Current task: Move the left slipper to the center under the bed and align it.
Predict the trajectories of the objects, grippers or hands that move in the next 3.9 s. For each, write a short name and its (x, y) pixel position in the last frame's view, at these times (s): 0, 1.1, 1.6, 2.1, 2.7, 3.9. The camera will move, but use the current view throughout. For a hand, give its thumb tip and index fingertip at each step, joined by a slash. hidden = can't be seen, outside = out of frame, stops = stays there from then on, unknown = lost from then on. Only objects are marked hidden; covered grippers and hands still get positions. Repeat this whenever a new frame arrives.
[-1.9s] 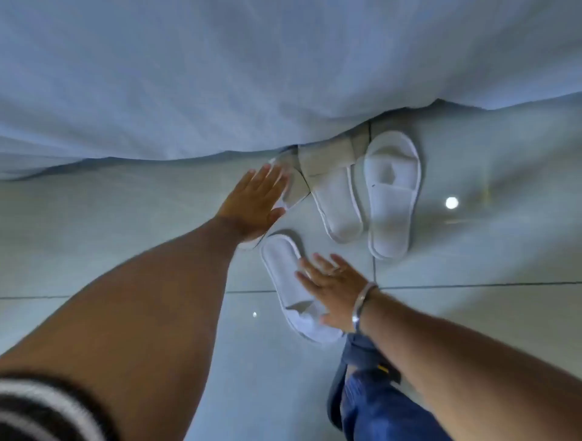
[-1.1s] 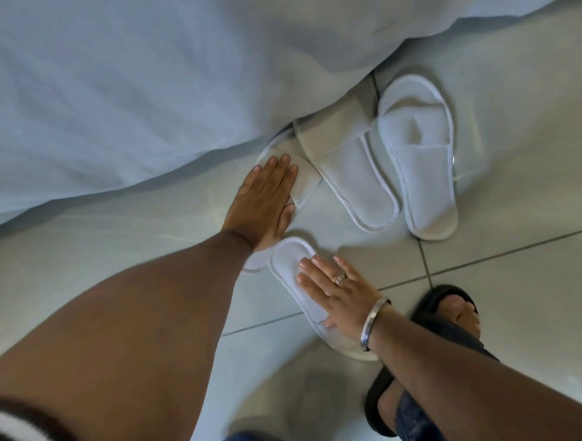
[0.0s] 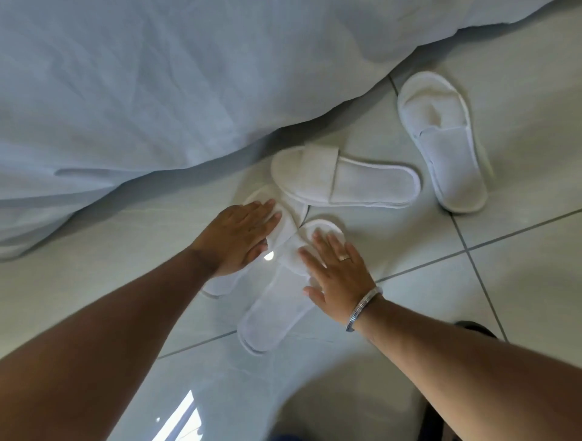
white slipper: (252, 238) (267, 192) (294, 175) (273, 233) (235, 251) (231, 260)
white slipper: (289, 287) (281, 263) (297, 244) (225, 260) (181, 277) (177, 277)
white slipper: (344, 178) (472, 153) (443, 202) stops
left hand: (263, 243)/(270, 213) (308, 260)/(294, 188) (293, 266)/(278, 224) (216, 270)/(201, 246) (216, 314)/(193, 280) (212, 315)/(189, 281)
right hand: (307, 286)/(308, 246) (436, 176)/(479, 153) (329, 204)/(311, 176) (315, 268)/(293, 247) (260, 300)/(239, 255) (260, 309)/(241, 257)

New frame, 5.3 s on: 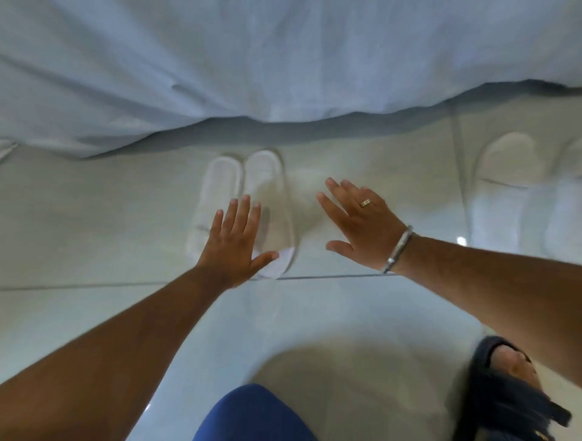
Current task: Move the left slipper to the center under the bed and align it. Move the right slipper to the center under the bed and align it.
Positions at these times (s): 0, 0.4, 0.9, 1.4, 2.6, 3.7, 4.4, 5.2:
white slipper: (502, 195) (502, 195) (502, 188) (492, 184) (569, 178) outside outside hidden
white slipper: (567, 205) (567, 205) (573, 196) (577, 203) (533, 191) outside outside hidden
left hand: (276, 251)/(254, 206) (507, 233)/(504, 185) (524, 204)/(526, 165) (557, 245)/(562, 218) (537, 243)/(524, 188) outside outside/(568, 177) (217, 262)/(203, 227)
right hand: (329, 246)/(323, 194) outside (538, 234)/(555, 202) (565, 159)/(526, 146) outside outside outside (262, 277)/(251, 239)

